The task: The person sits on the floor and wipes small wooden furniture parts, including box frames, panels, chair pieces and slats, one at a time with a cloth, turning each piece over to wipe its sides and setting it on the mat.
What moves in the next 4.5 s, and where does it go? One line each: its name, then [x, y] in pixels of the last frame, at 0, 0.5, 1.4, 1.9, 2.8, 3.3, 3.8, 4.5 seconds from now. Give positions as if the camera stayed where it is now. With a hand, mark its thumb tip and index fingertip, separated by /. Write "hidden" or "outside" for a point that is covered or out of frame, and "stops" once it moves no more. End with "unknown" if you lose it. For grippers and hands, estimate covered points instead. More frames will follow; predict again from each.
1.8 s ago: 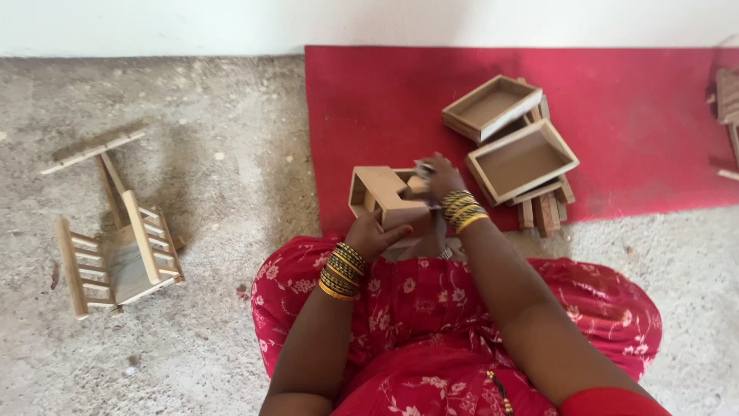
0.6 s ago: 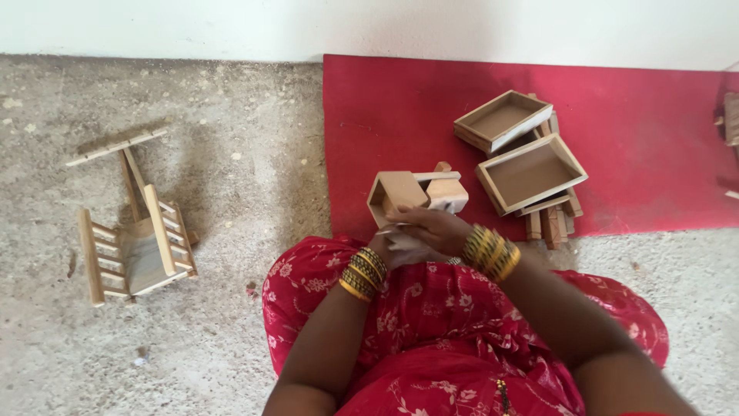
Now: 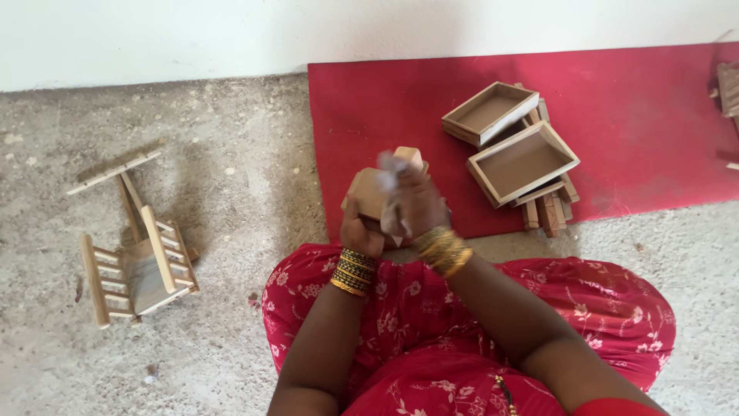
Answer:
wooden toy tractor body: [383, 190] [374, 192] [387, 198] [397, 167] [460, 72] [459, 64] stops
wooden toy cart with slatted sides: [139, 259] [139, 259] [139, 259] [139, 259] [139, 259] [139, 259] [139, 259] [220, 178]
small grey cloth: [390, 191] [393, 212] [395, 215] [404, 194] [467, 102] [437, 229] [430, 222] [418, 220]
left hand: [346, 193]/[367, 181] [320, 203]/[340, 189] [342, 192]/[367, 190] [345, 186]/[370, 187] [384, 181]/[391, 181] [378, 180]/[384, 180] [170, 221]/[120, 259] [260, 190]/[254, 168]
right hand: [394, 187]/[391, 164] [394, 208]/[408, 193] [400, 199]/[394, 207] [391, 180]/[391, 172] [461, 78]/[468, 72] [418, 243]/[421, 218] [420, 226]/[416, 205] [412, 230]/[404, 207]

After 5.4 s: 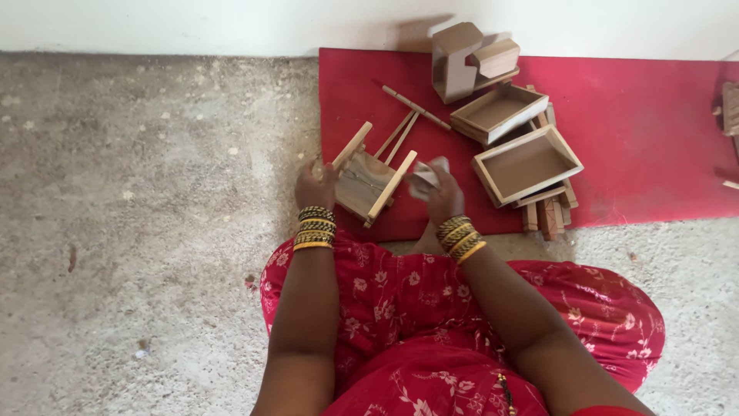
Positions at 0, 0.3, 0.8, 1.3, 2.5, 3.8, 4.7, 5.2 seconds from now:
wooden toy cart with slatted sides: [374, 176] [373, 174] [375, 178] [374, 176] [373, 176] [374, 150] [304, 147] [132, 205]
small grey cloth: [425, 179] [365, 202] [368, 170] [376, 163] [352, 201] [434, 201] [427, 215] [437, 214]
left hand: [330, 158]/[311, 155] [333, 163]/[334, 158] [338, 159]/[340, 159] [339, 158]/[341, 162] [314, 151]/[326, 157] [337, 168]/[351, 169] [299, 173]/[301, 171] [169, 201]/[157, 205]
right hand: [432, 181]/[423, 163] [365, 219]/[359, 196] [358, 177]/[365, 152] [384, 131]/[377, 145] [357, 221]/[352, 212] [444, 216]/[423, 203] [430, 225]/[419, 210] [441, 226]/[432, 210]

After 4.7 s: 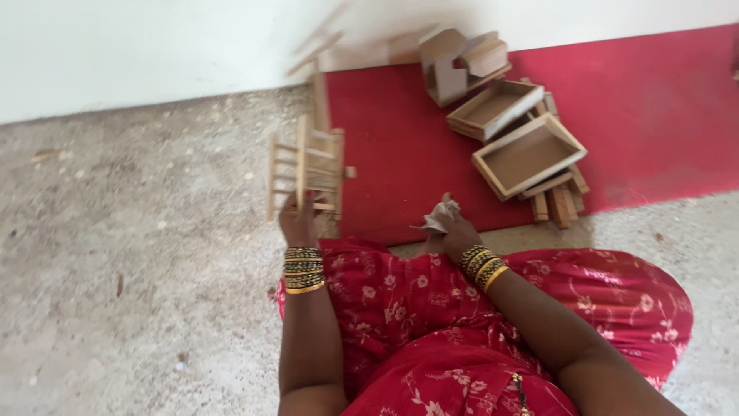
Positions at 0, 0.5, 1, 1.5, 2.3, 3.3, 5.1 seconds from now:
wooden toy cart with slatted sides: [309, 164] [165, 233] stops
small grey cloth: [440, 217] [449, 215] [441, 219] [450, 209] [428, 208] [396, 246] [422, 235]
left hand: [309, 189]/[312, 187] [198, 227]/[189, 233] [191, 234]/[162, 238] [388, 223]/[381, 211] [435, 307]/[428, 305] [431, 318]/[420, 313] unknown
right hand: [443, 227]/[431, 213] [455, 227]/[444, 212] [444, 227]/[437, 214] [452, 214]/[449, 210] [416, 227]/[434, 211] [401, 274]/[393, 268] [430, 248]/[428, 249]

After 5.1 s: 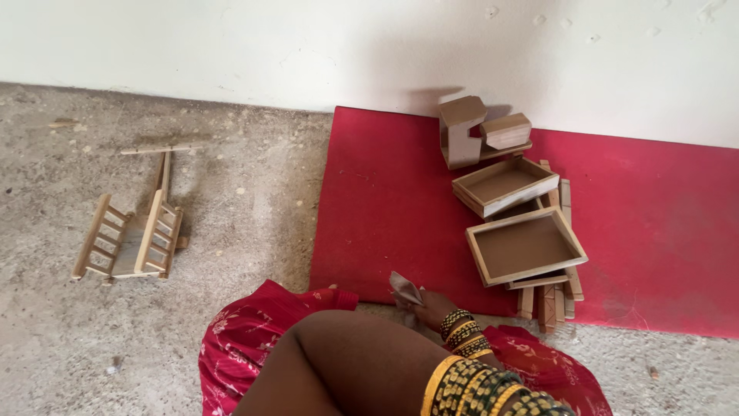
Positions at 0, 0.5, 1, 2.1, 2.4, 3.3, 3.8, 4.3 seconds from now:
wooden toy tractor body: [482, 132] [482, 132] [482, 132] [471, 138] [471, 141] [370, 236] [386, 231] [394, 229]
small grey cloth: [405, 289] [404, 291] [402, 294] [380, 296] [381, 299] [409, 281] [364, 246] [360, 236]
right hand: [409, 305]/[408, 304] [411, 306]/[410, 305] [408, 309]/[410, 309] [380, 304]/[378, 307] [374, 304]/[373, 301] [415, 282]/[414, 274] [368, 261]/[368, 247] [358, 250]/[363, 223]

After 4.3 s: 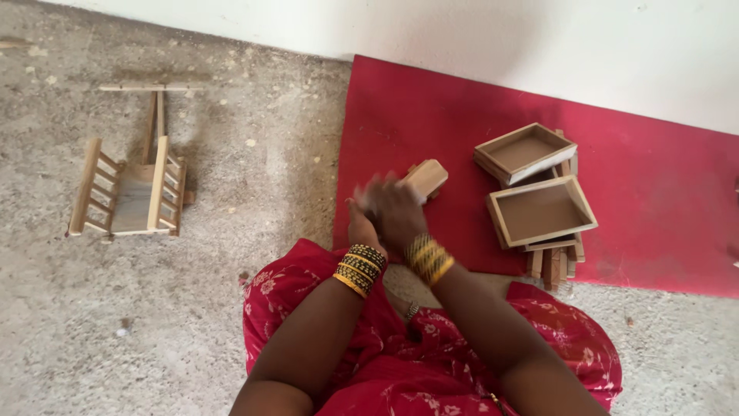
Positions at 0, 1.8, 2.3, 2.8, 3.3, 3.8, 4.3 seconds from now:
wooden toy tractor body: [406, 191] [396, 195] [396, 195] [396, 195] [396, 195] [397, 191] [400, 211]
small grey cloth: [372, 196] [441, 244] [435, 244] [433, 245] [442, 238] [434, 245] [432, 204]
left hand: [346, 200]/[376, 203] outside unknown
right hand: [370, 210]/[375, 184] [453, 239]/[445, 229] [448, 240]/[443, 229] [446, 242]/[441, 231] [442, 240]/[438, 229] [447, 239]/[441, 230] [431, 205]/[429, 198]

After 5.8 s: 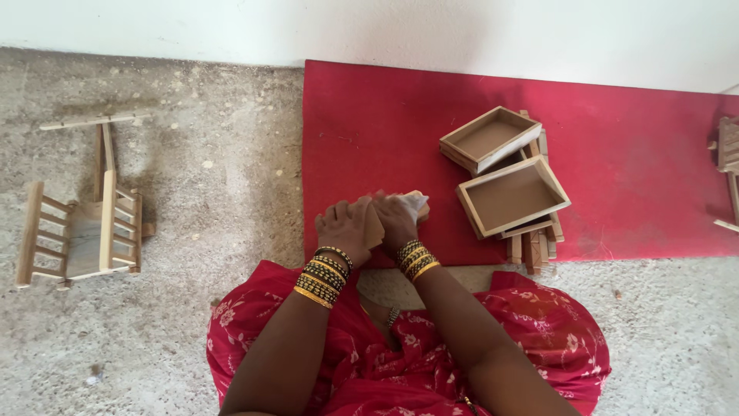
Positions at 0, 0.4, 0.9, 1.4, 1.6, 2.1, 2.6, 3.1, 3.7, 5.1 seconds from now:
wooden toy tractor body: [376, 220] [376, 220] [377, 222] [376, 224] [377, 222] [378, 220] [378, 220] [379, 219] [382, 213] [174, 197]
small grey cloth: [412, 205] [408, 186] [402, 188] [425, 204] [398, 190] [414, 191] [412, 186] [421, 206] [415, 219] [405, 255]
left hand: [366, 253]/[366, 197] [368, 255]/[368, 199] [369, 255]/[369, 199] [366, 253]/[368, 199] [368, 256]/[369, 201] [367, 250]/[370, 198] [369, 251]/[369, 197] [369, 249]/[370, 197] [373, 244]/[369, 191] [200, 204]/[114, 207]
right hand: [367, 217]/[368, 201] [404, 179]/[407, 189] [398, 187]/[399, 188] [375, 212]/[382, 210] [401, 179]/[400, 194] [407, 201]/[407, 188] [411, 189]/[408, 184] [378, 220]/[380, 198] [421, 202]/[422, 194] [414, 241]/[407, 240]

